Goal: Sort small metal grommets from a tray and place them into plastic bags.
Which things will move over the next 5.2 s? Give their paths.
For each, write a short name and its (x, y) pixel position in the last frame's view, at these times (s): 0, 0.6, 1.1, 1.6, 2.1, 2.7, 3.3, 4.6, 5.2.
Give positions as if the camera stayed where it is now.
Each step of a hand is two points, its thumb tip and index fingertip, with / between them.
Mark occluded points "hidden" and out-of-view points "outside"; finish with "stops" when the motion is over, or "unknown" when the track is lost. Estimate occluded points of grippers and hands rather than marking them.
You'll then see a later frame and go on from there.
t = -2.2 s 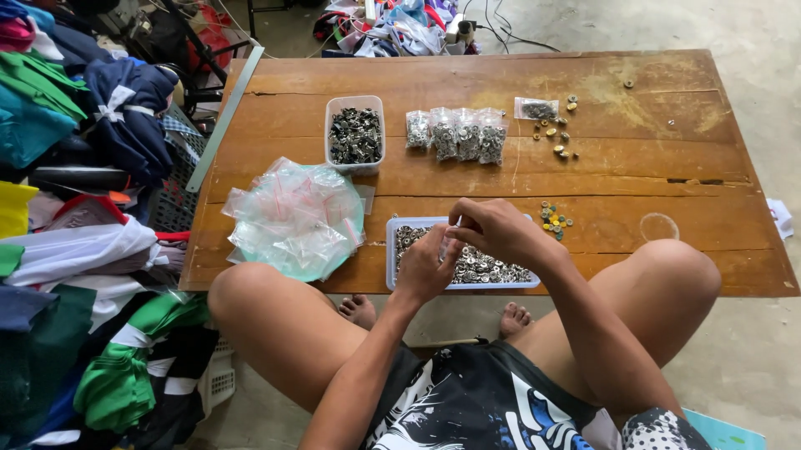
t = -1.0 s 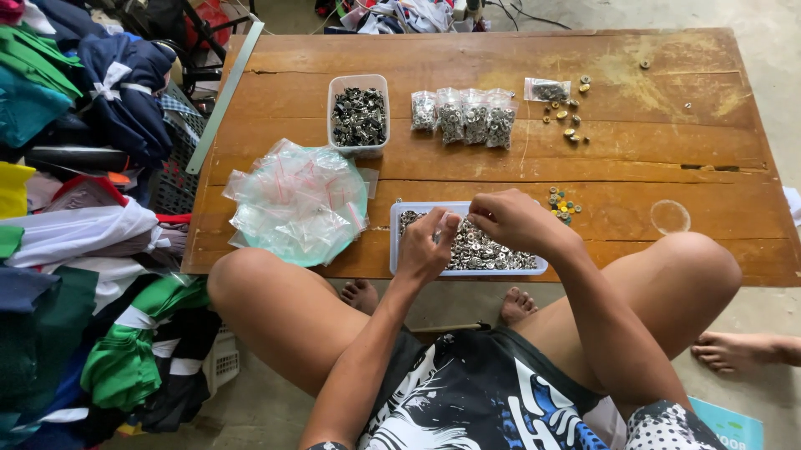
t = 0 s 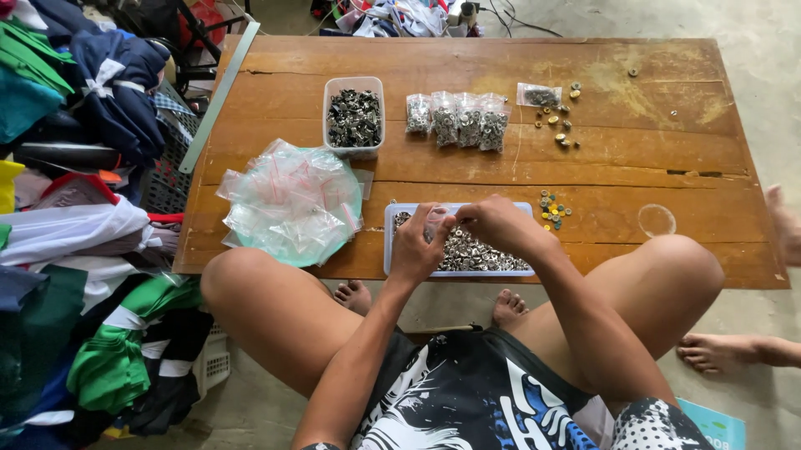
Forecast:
small clear zip bag: (436, 225) (443, 224) (446, 228) (446, 226) (437, 222) (436, 224) (436, 221) (443, 223) (452, 228)
left hand: (457, 219)/(445, 213) (467, 227)/(449, 217) (471, 230)/(456, 217) (469, 228)/(456, 218) (459, 219)/(447, 214) (460, 219)/(446, 214) (458, 218)/(447, 213) (464, 222)/(452, 218) (475, 231)/(462, 218)
right hand: (470, 227)/(466, 229) (468, 204)/(457, 197) (460, 213)/(452, 208) (461, 209)/(453, 207) (452, 255)/(455, 238) (467, 235)/(464, 237) (473, 241)/(472, 230) (481, 216)/(474, 215) (468, 219)/(467, 218)

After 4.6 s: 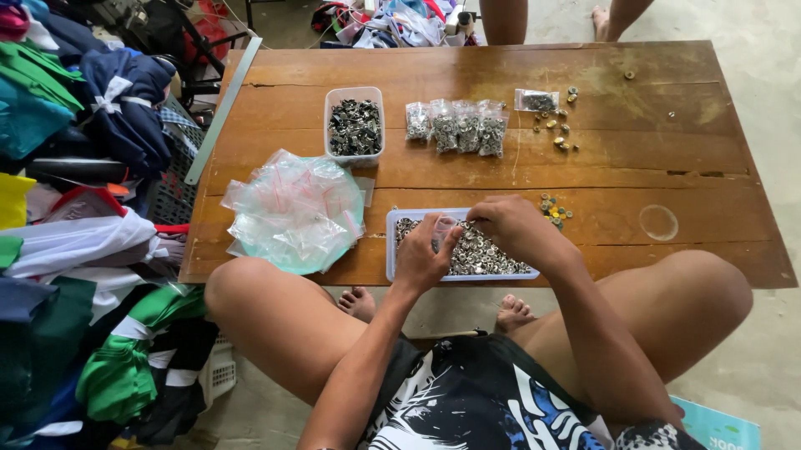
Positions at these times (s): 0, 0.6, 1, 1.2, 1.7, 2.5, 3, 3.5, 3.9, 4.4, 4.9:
right hand: (480, 224)/(473, 223) (468, 228)/(466, 226) (471, 224)/(457, 223) (469, 220)/(456, 214) (475, 207)/(464, 205) (476, 239)/(474, 239) (477, 238)/(476, 241) (484, 250)/(481, 246) (483, 252)/(483, 252) (477, 250)/(489, 252) (481, 247)/(484, 247)

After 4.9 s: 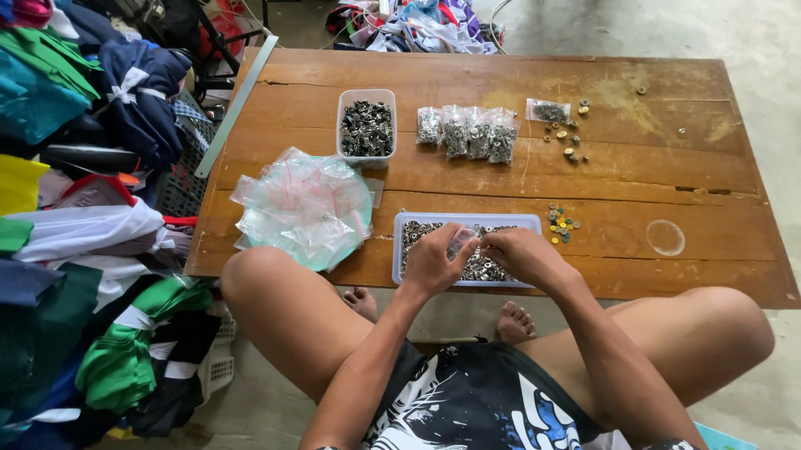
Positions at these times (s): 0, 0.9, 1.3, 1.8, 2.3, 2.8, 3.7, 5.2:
right hand: (485, 253)/(488, 253) (481, 252)/(487, 255) (479, 251)/(486, 253) (477, 242)/(491, 250) (478, 238)/(494, 246) (475, 243)/(478, 245) (483, 247)/(486, 253) (483, 237)/(470, 226)

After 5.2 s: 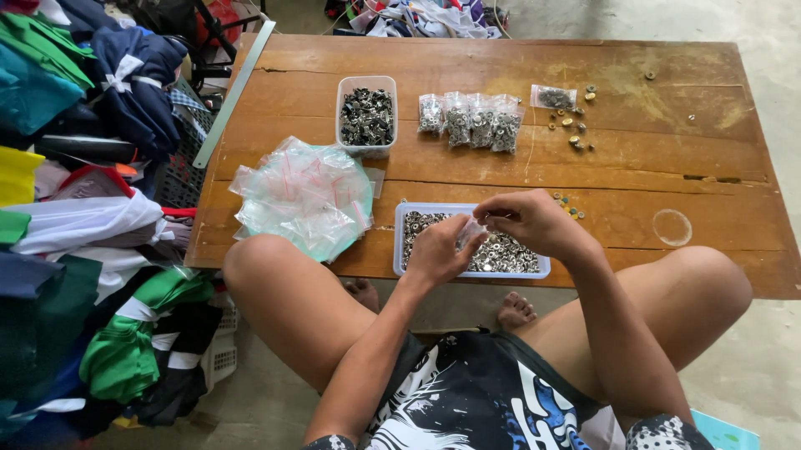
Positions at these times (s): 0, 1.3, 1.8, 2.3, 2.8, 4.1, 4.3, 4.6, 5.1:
small clear zip bag: (469, 234) (447, 218) (441, 215) (445, 218) (451, 220) (455, 226) (454, 226) (454, 228) (465, 236)
left hand: (484, 236)/(474, 226) (467, 218)/(451, 198) (463, 213)/(450, 204) (468, 226)/(460, 212) (472, 221)/(465, 210) (476, 229)/(468, 211) (476, 231)/(467, 213) (474, 232)/(467, 214) (478, 242)/(475, 222)
right hand: (486, 224)/(474, 213) (468, 257)/(462, 240) (483, 240)/(479, 237) (486, 262)/(473, 213) (495, 237)/(476, 231) (486, 246)/(481, 243) (486, 240)/(484, 234) (493, 240)/(488, 235) (489, 231)/(483, 220)

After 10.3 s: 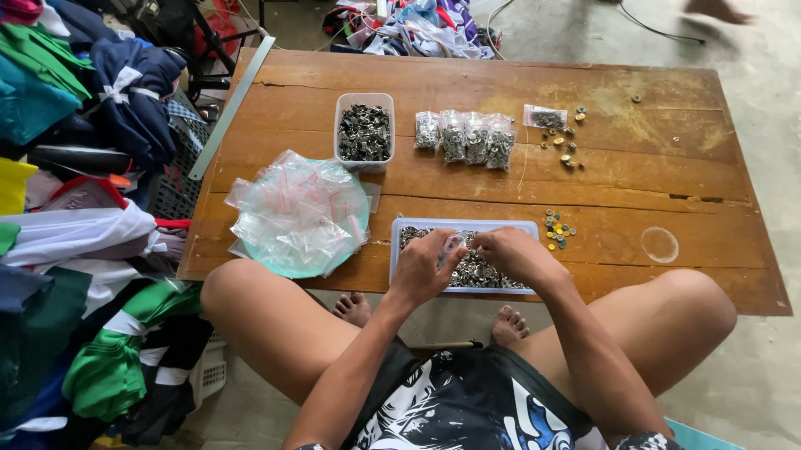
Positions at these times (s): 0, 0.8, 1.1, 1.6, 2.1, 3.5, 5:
right hand: (483, 253)/(481, 253) (482, 256)/(477, 255) (482, 259)/(475, 259) (484, 258)/(483, 259) (487, 253)/(484, 254) (483, 255)/(483, 248) (487, 241)/(478, 233)

